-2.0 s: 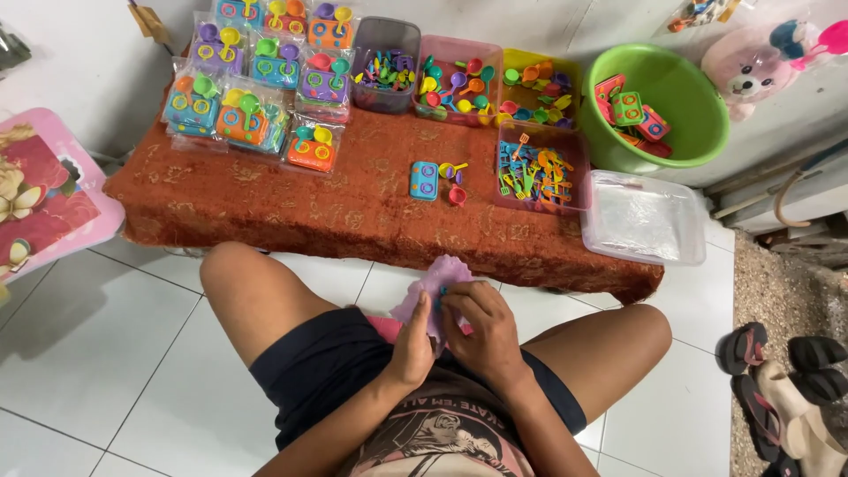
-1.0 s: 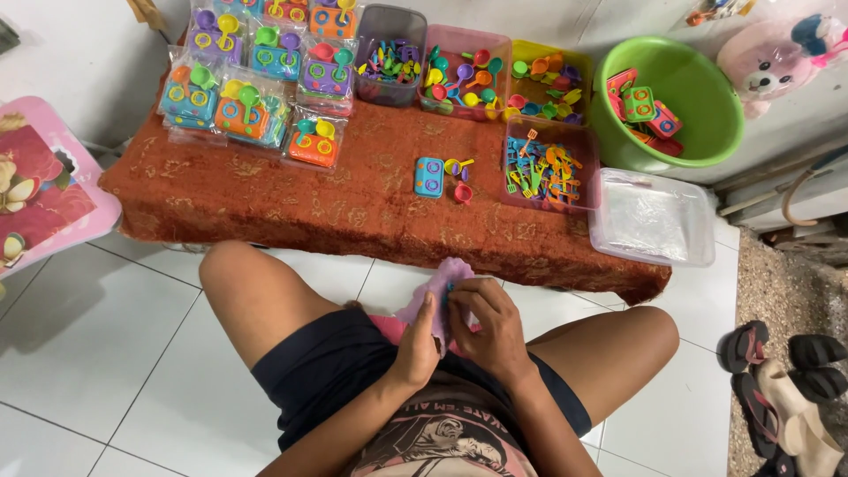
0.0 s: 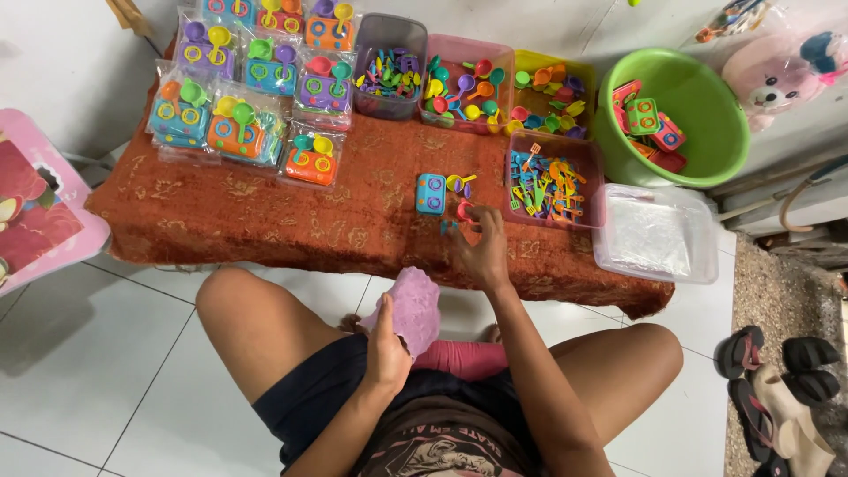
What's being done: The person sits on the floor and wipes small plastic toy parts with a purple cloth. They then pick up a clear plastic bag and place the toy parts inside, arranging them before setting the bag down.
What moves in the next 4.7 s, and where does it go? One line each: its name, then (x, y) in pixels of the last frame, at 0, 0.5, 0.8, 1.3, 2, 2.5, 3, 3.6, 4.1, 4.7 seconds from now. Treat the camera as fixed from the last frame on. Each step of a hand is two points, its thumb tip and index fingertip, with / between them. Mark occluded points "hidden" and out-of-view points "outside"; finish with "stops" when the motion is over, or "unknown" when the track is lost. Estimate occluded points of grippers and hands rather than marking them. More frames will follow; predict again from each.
purple cloth: (412, 309) (421, 287) (437, 293) (438, 314) (449, 315) (442, 308) (455, 312) (452, 313) (445, 310) (462, 307)
orange toy utensil set: (564, 180) (564, 180) (564, 180) (564, 180) (562, 169) (569, 162) (459, 295) (446, 300) (456, 299) (475, 297)
left hand: (386, 297)/(407, 279) (435, 295)/(441, 294) (410, 283)/(438, 275) (415, 294)/(438, 276) (432, 295)/(449, 283) (424, 286)/(442, 276) (447, 280)/(463, 265) (445, 299)/(439, 285) (457, 306)/(447, 289) (471, 315)/(461, 303)
right hand: (452, 227)/(464, 211) (433, 317)/(429, 309) (421, 328)/(419, 311) (587, 202)/(586, 199) (569, 174)/(573, 173) (583, 172)/(592, 162) (476, 300)/(478, 269) (480, 295)/(471, 293) (471, 298)/(471, 300) (482, 300)/(492, 300)

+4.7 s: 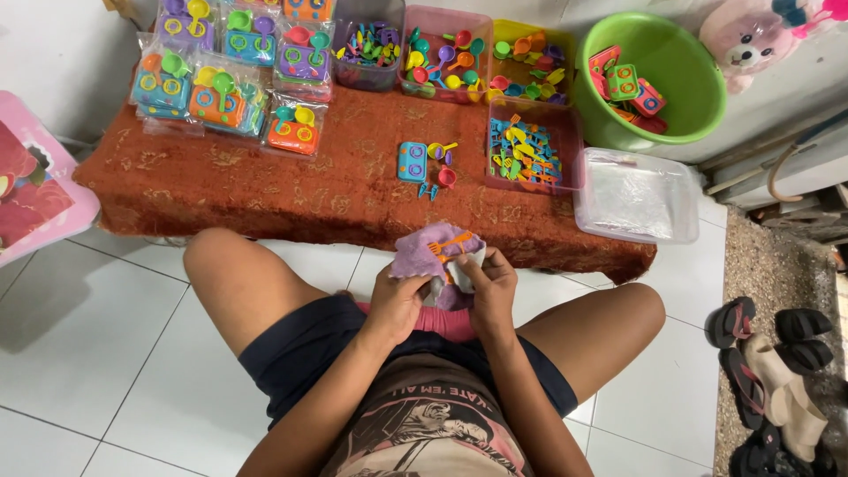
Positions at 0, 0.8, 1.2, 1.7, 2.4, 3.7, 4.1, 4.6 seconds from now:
purple cloth: (436, 262) (431, 272) (429, 267) (432, 275) (434, 273) (448, 286) (442, 292) (436, 278)
orange toy utensil set: (448, 252) (447, 251) (438, 242) (441, 247) (440, 248) (450, 271) (456, 288) (455, 277)
left hand: (443, 268)/(433, 257) (442, 264)/(433, 250) (434, 265)/(423, 250) (446, 273)/(438, 255) (436, 270)/(437, 256) (434, 267)/(434, 262) (447, 281)/(436, 286) (440, 272)/(437, 269)
right hand: (456, 256)/(466, 257) (473, 252)/(465, 271) (456, 269)/(448, 264) (447, 269)/(450, 255) (458, 263)/(451, 260) (457, 275)/(449, 269) (459, 264)/(455, 266) (469, 258)/(476, 254)

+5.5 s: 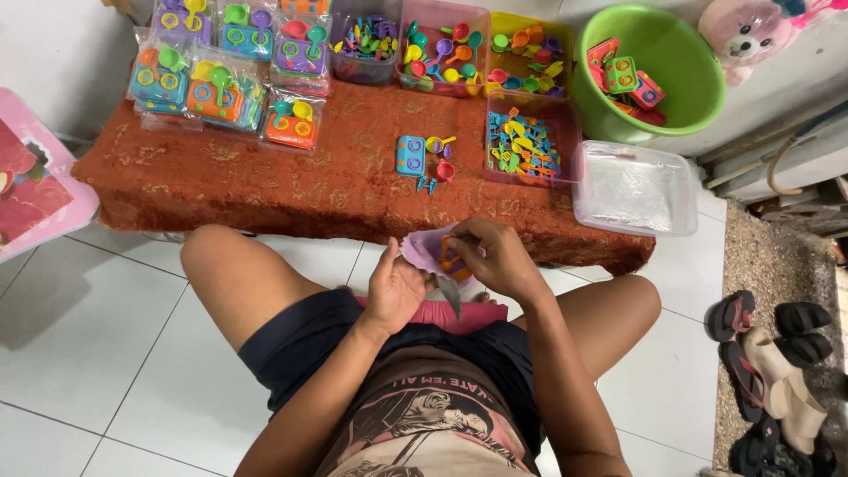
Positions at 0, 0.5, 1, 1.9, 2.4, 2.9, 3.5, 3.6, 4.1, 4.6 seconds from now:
purple cloth: (429, 258) (425, 243) (408, 234) (425, 275) (423, 257) (442, 243) (449, 242) (453, 243) (456, 247) (453, 239)
orange toy utensil set: (452, 260) (463, 236) (464, 208) (442, 260) (441, 241) (429, 213) (431, 218) (435, 226) (445, 229) (434, 232)
left hand: (396, 238)/(436, 239) (400, 242)/(413, 226) (379, 243)/(395, 227) (418, 246)/(425, 249) (423, 244)/(419, 235) (418, 232)/(417, 237) (427, 244)/(424, 266) (441, 245)/(432, 264) (443, 256)/(439, 258) (428, 240)/(420, 254)
right hand: (450, 244)/(448, 238) (471, 210)/(469, 210) (508, 197)/(497, 199) (435, 261)/(426, 231) (482, 228)/(482, 224) (426, 255)/(430, 241) (451, 243)/(451, 247) (445, 246)/(446, 260) (464, 243)/(456, 244) (469, 247)/(467, 231)

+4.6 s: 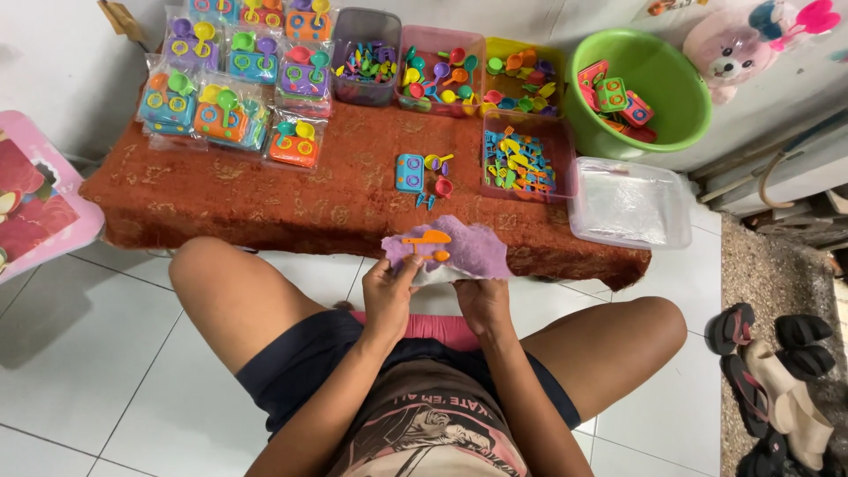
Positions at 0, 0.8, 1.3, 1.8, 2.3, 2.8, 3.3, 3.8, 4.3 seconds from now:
purple cloth: (450, 252) (464, 266) (478, 202) (474, 142) (484, 141) (476, 155) (485, 144) (489, 143) (476, 150)
orange toy utensil set: (432, 245) (444, 249) (458, 186) (456, 154) (454, 127) (458, 128) (462, 129) (466, 131) hidden
left hand: (426, 253)/(418, 267) (421, 251)/(414, 279) (445, 191)/(447, 181) (456, 137)/(460, 134) (439, 135)/(454, 138) (459, 142)/(464, 139) (441, 126)/(458, 123) (457, 135)/(463, 132) (458, 144)/(460, 132)
right hand: (467, 260)/(464, 245) (469, 251)/(466, 239) (491, 181)/(489, 172) (476, 125)/(477, 118) (483, 121)/(478, 123) (472, 156)/(466, 145) (477, 145)/(476, 135) (481, 138)/(483, 129) (473, 141)/(467, 133)

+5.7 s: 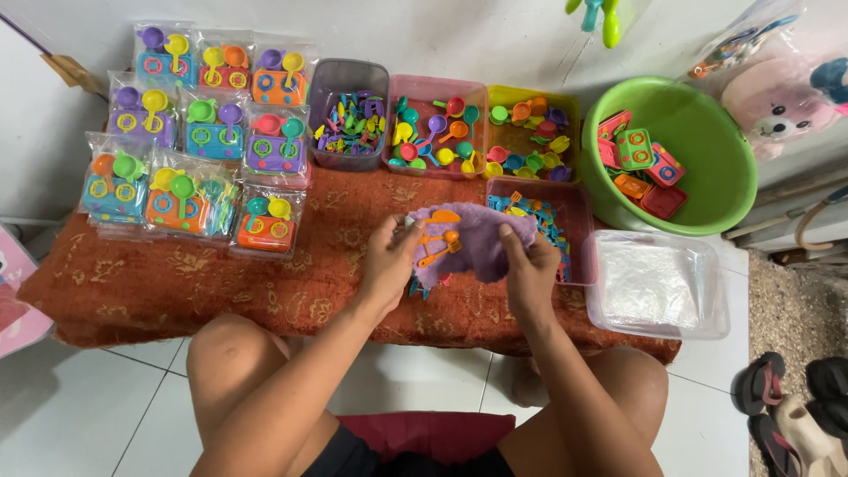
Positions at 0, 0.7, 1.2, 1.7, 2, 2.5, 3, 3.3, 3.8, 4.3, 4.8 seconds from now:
purple cloth: (470, 242) (440, 234) (439, 238) (465, 237) (442, 265) (435, 252) (448, 249) (452, 248) (452, 255) (452, 269) (447, 266)
orange toy utensil set: (440, 238) (441, 225) (443, 216) (439, 239) (449, 248) (471, 241) (478, 236) (482, 235) (477, 237) (476, 244) (468, 245)
left hand: (422, 222)/(424, 222) (424, 232)/(440, 241) (423, 225)/(442, 237) (420, 220)/(432, 232) (444, 229)/(450, 238) (422, 215)/(422, 233) (418, 248)/(430, 236) (424, 235)/(427, 237) (458, 245)/(461, 230) (462, 254)/(461, 246) (457, 243)/(453, 249)
right hand: (506, 229)/(504, 246) (436, 272)/(422, 253) (449, 262)/(431, 245) (506, 225)/(522, 205) (460, 240)/(462, 234) (486, 234)/(486, 233) (489, 228)/(491, 227) (491, 226)/(493, 225) (485, 233)/(488, 231) (479, 240)/(478, 237) (470, 247)/(467, 254)

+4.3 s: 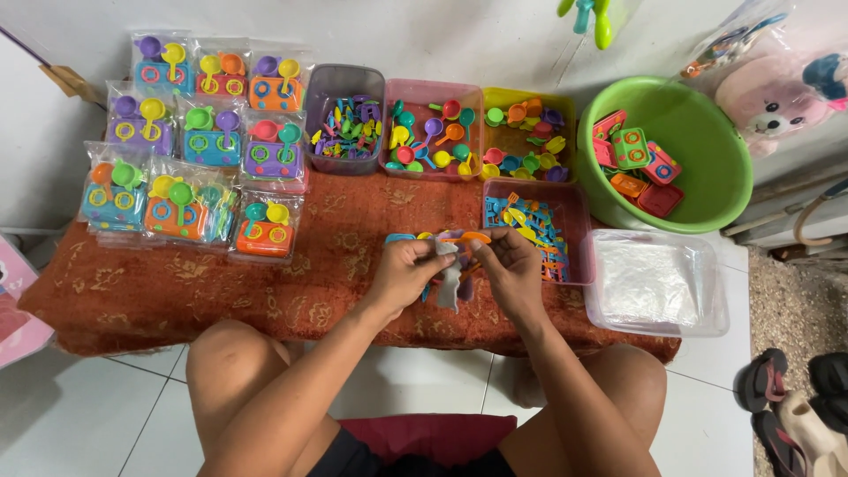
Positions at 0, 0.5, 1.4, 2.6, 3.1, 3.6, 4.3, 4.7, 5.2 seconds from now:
purple cloth: (448, 270) (443, 267) (444, 257) (444, 262) (438, 245) (474, 261) (449, 270) stops
orange toy utensil set: (472, 245) (464, 246) (465, 245) (469, 231) (442, 221) (446, 243) hidden hidden hidden
left hand: (457, 255)/(457, 247) (452, 245)/(448, 250) (447, 230)/(446, 247) (457, 254)/(456, 245) (430, 221)/(431, 222) (432, 243)/(429, 242) (443, 247)/(444, 252) (447, 250)/(441, 261) (443, 250)/(437, 255)
right hand: (474, 241)/(474, 238) (465, 248)/(463, 255) (460, 250)/(464, 246) (461, 252)/(472, 228) (473, 264)/(466, 266) (448, 265)/(436, 264) (456, 250)/(460, 238) (448, 256)/(458, 249) (449, 257)/(461, 252)

